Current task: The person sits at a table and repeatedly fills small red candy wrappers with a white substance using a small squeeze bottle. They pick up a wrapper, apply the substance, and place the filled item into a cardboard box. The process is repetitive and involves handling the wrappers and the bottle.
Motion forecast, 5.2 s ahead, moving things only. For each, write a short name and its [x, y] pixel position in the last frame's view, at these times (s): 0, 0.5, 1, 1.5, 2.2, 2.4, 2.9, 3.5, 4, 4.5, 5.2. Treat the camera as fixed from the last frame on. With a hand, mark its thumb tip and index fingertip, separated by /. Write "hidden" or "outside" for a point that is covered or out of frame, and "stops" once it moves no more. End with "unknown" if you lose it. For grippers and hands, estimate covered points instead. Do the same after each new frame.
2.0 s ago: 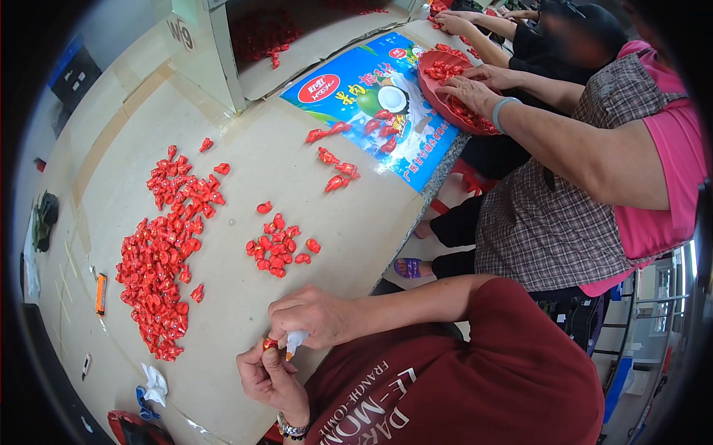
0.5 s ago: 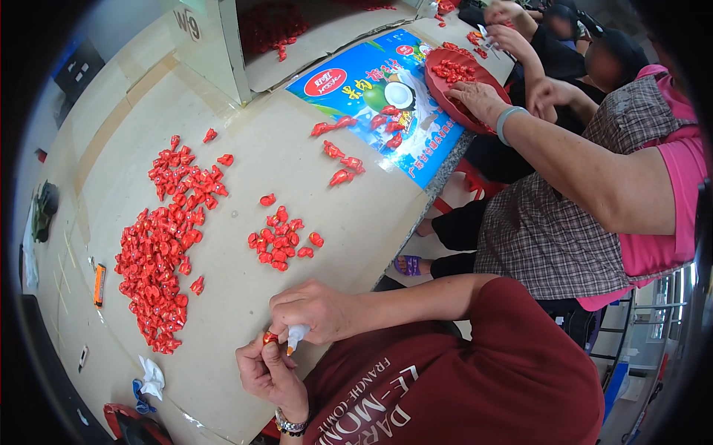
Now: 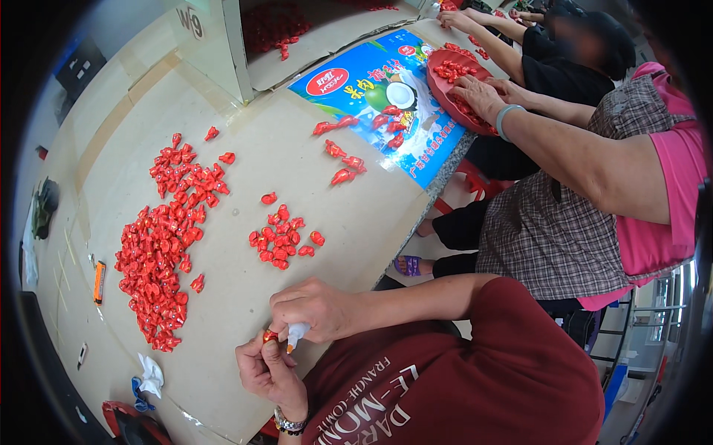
small white squeeze bottle with orange tip: [297, 333] [296, 333] [297, 333] [297, 333] [297, 333] [297, 333] [297, 333] [295, 334] [296, 333] [311, 319] [305, 302]
small red joined plastic piece: [271, 336] [270, 336] [271, 337] [271, 336] [270, 336] [270, 337] [270, 337] [269, 337] [270, 336] [277, 327] [271, 321]
right hand: [287, 331]/[286, 327] [283, 333]/[288, 328] [285, 333]/[288, 327] [284, 332]/[287, 328] [284, 334]/[288, 328] [285, 333]/[288, 327] [284, 333]/[287, 327] [281, 333]/[286, 328] [283, 332]/[288, 327] [290, 323]/[280, 322] [279, 323]/[275, 311]

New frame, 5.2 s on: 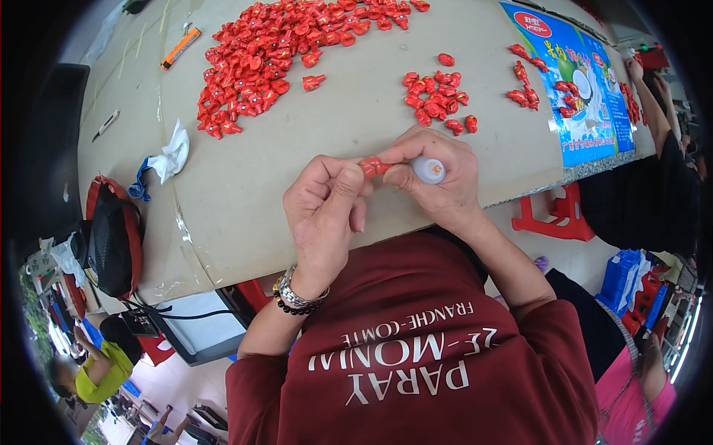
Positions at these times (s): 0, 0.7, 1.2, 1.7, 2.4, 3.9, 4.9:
small white squeeze bottle with orange tip: [429, 170] [446, 164] [544, 126] [552, 125] [479, 134] [424, 154] [425, 155]
small red joined plastic piece: [373, 167] [386, 161] [503, 112] [507, 105] stops
small red cone-shaped piece: [313, 82] [313, 82] [313, 82] [325, 102] [344, 136] [349, 155] [351, 154]
left hand: [351, 162]/[361, 175] [370, 171]/[376, 158] [317, 105]/[302, 83] [329, 94]/[327, 93] [348, 135]/[352, 120] [336, 154]/[357, 145] [342, 154]/[355, 146]
right hand: [381, 175]/[389, 159] [401, 162]/[401, 155] [519, 116]/[521, 112] [519, 113]/[527, 92] [460, 151]/[462, 109] [433, 165]/[441, 145] [437, 165]/[443, 148]

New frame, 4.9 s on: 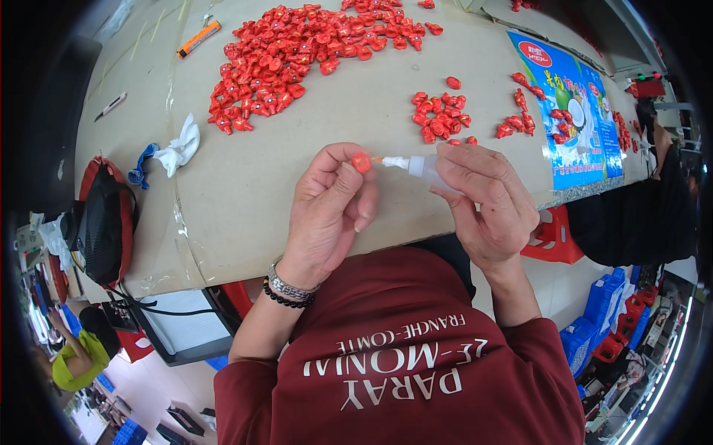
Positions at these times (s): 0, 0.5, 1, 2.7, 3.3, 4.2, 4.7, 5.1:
small white squeeze bottle with orange tip: [431, 169] [435, 172] hidden [432, 173] [470, 149] [429, 39] [450, 138] [450, 146]
small red cone-shaped piece: [361, 162] [360, 163] [357, 162] [361, 164] [355, 164] [328, 162] [331, 161] [337, 166]
small red plastic piece: [455, 141] [455, 141] [455, 141] [455, 141] [455, 141] [455, 141] [436, 145] [420, 149]
left hand: [352, 161]/[364, 156] [353, 163]/[360, 154] [352, 164]/[356, 152] [349, 162]/[364, 155] [342, 162]/[357, 159] [318, 164]/[332, 160] [320, 162]/[334, 157] [328, 166]/[340, 159]

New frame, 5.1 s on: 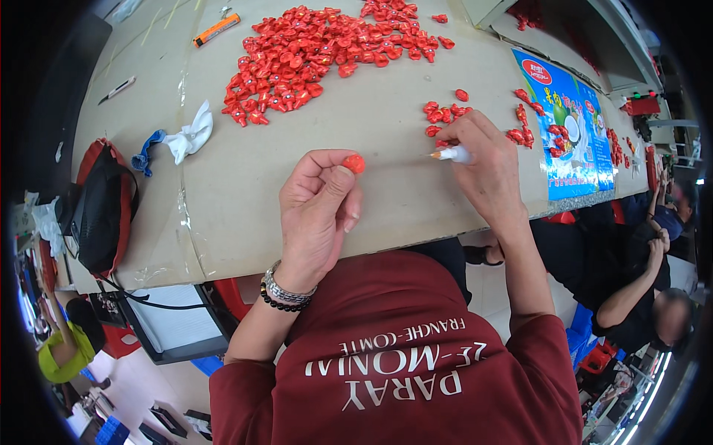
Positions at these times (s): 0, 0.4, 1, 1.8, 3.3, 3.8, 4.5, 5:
small white squeeze bottle with orange tip: [457, 154] [430, 168] [455, 160] [446, 184] [427, 158] [416, 159] [401, 193] [447, 105]
small red cone-shaped piece: [353, 165] [356, 165] [355, 170] [375, 176] [374, 190] [365, 192] [331, 183] [319, 180]
small red plastic piece: [430, 155] [415, 157] [407, 161] [390, 172] [381, 177] [371, 178] [337, 173] [327, 168]
left hand: [345, 164]/[355, 159] [346, 166]/[355, 158] [343, 171]/[354, 164] [366, 178]/[371, 172] [383, 204]/[371, 172] [378, 202]/[360, 175] [310, 186]/[332, 165] [303, 182]/[322, 165]
right hand: [453, 146]/[450, 139] [419, 164]/[419, 155] [415, 165]/[417, 157] [398, 179]/[403, 170] [383, 175]/[399, 170] [374, 173]/[388, 174] [350, 199]/[359, 165] [407, 116]/[422, 88]

